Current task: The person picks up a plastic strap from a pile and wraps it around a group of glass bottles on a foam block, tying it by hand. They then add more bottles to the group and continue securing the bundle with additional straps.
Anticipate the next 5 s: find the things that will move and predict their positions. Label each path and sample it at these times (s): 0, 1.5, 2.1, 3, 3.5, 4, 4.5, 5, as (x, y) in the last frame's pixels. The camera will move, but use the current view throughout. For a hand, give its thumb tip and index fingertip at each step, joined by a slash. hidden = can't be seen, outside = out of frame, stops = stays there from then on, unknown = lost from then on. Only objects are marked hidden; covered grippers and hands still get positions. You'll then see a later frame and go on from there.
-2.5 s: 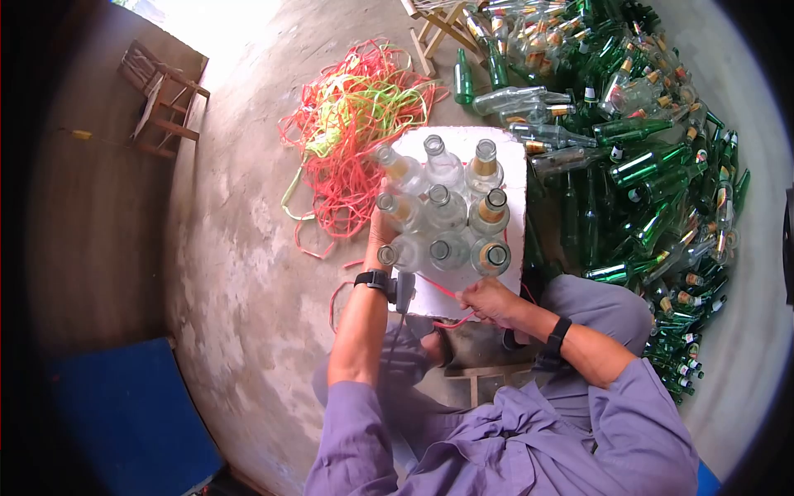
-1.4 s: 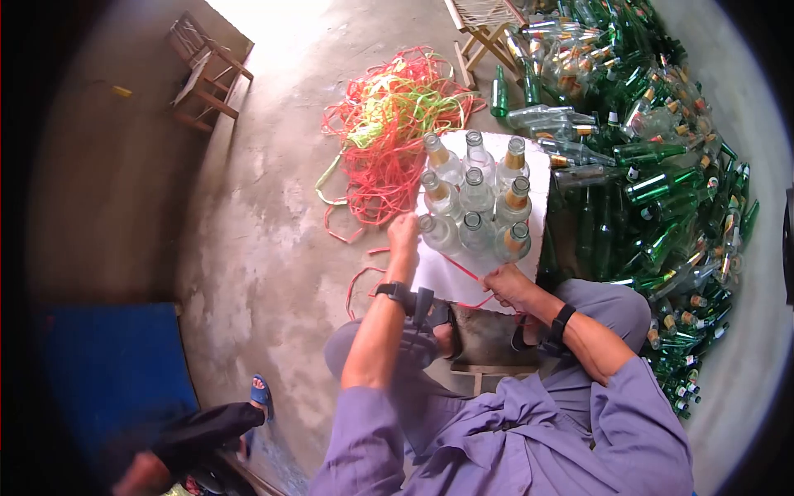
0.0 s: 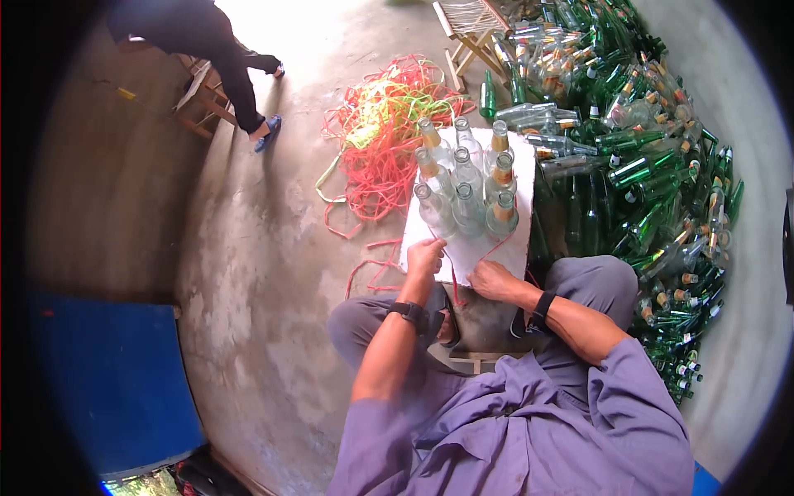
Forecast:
red plastic strap: (447, 254) (458, 243) (461, 245) (454, 240) (451, 240) stops
left hand: (443, 241)/(444, 245) (431, 237)/(433, 242) (429, 233)/(428, 237) (424, 233)/(426, 235) (430, 241)/(428, 239) (428, 244)/(431, 242) (428, 243)/(427, 245) (428, 240)/(424, 245)
right hand: (468, 278)/(482, 284) (436, 255)/(431, 259) (446, 244)/(442, 247) (436, 238)/(430, 245) (435, 240)/(431, 248) (434, 241)/(433, 252) (437, 233)/(433, 240) (441, 254)/(438, 249)

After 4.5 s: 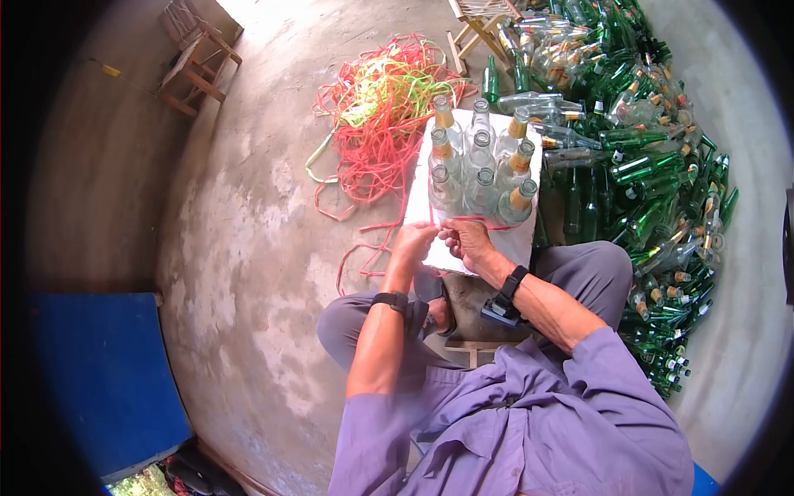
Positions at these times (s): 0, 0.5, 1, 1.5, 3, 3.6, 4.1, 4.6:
left hand: (437, 230)/(436, 232) (435, 226)/(431, 231) (436, 227)/(432, 227) (418, 216)/(416, 219) (419, 210)/(417, 212) (438, 214)/(433, 216) stops
right hand: (447, 220)/(442, 227) (449, 241)/(446, 236) (441, 237)/(435, 241) (432, 230)/(429, 236) (463, 228)/(469, 233) (465, 229)/(468, 234) (462, 231)/(465, 236) (461, 233)/(463, 239)

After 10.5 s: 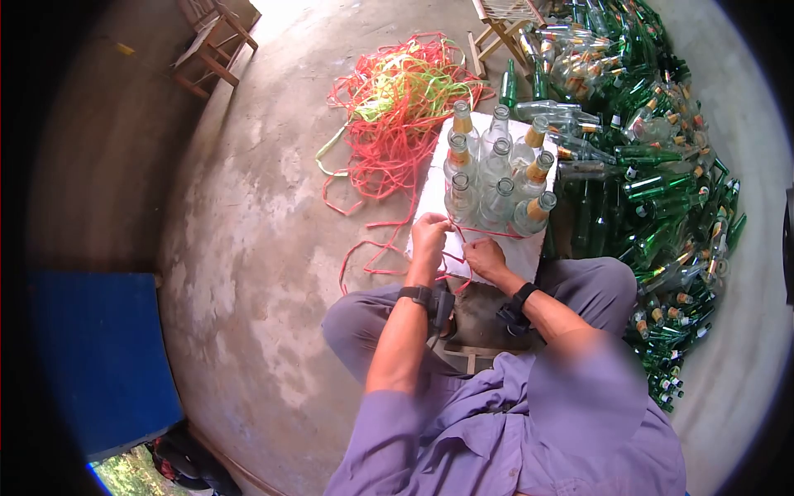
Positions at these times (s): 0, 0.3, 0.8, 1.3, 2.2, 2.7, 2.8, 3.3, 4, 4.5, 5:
red plastic strap: (460, 229) (459, 230) (454, 227) (451, 224) (454, 225) (454, 226) (453, 226) (455, 229) (446, 220) (451, 218) (450, 225)
left hand: (449, 223)/(447, 220) (446, 229)/(443, 223) (442, 227)/(440, 218) (436, 214)/(431, 207) (434, 213)/(429, 206) (443, 221)/(443, 223) (441, 222)/(443, 223) (439, 216)/(442, 216) (441, 225)/(442, 218) (429, 225)/(436, 218) (439, 220)/(442, 222)
right hand: (464, 246)/(468, 257) (454, 260)/(463, 262) (446, 263)/(457, 267) (443, 253)/(448, 261) (482, 250)/(483, 254) (471, 259)/(479, 261) (469, 264)/(475, 265) (468, 266)/(474, 268) (429, 225)/(429, 235) (415, 212)/(423, 220) (452, 234)/(449, 243)

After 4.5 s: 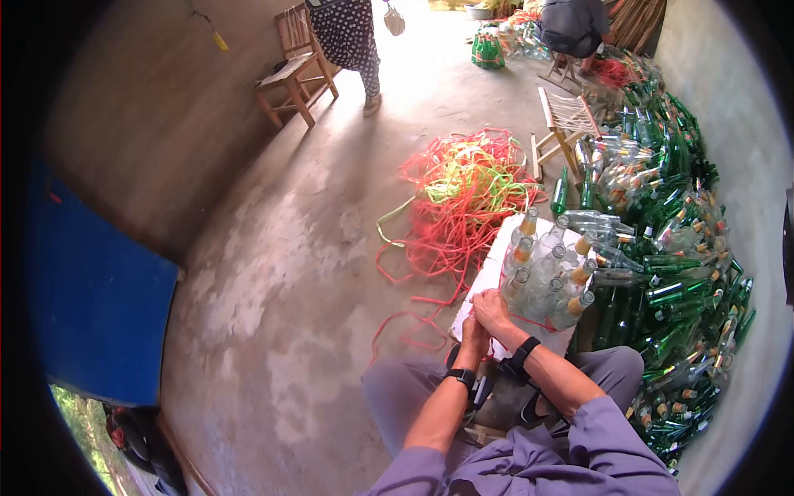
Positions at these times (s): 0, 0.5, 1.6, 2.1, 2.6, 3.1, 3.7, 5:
left hand: (481, 308)/(487, 302) (490, 305)/(492, 307) (493, 307)/(494, 304) (497, 309)/(494, 306) stops
right hand: (473, 294)/(476, 302) (502, 318)/(497, 325) (500, 318)/(495, 311) (503, 317)/(498, 312) (505, 322)/(498, 314) (505, 320)/(502, 314) (507, 320)/(500, 314) (506, 309)/(507, 310)

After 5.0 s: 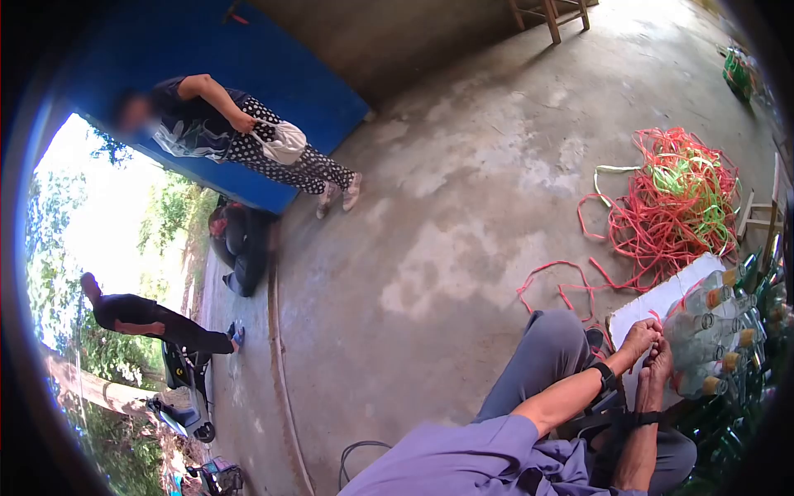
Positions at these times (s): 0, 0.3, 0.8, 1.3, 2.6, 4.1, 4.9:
red plastic strap: (656, 322) (657, 321) (660, 333) (661, 332) (658, 334) (673, 359) (688, 333)
left hand: (659, 334)/(661, 333) (661, 324)/(659, 330) (655, 307)/(651, 321) (658, 308)/(656, 320) (656, 311)/(650, 318) (638, 405)/(633, 412) (685, 339)/(688, 342)
right hand: (662, 336)/(661, 338) (663, 337)/(662, 338) (671, 345)/(667, 347) (670, 339)/(667, 344) (667, 341)/(661, 345) (680, 354)/(677, 354) (705, 332)/(707, 330)

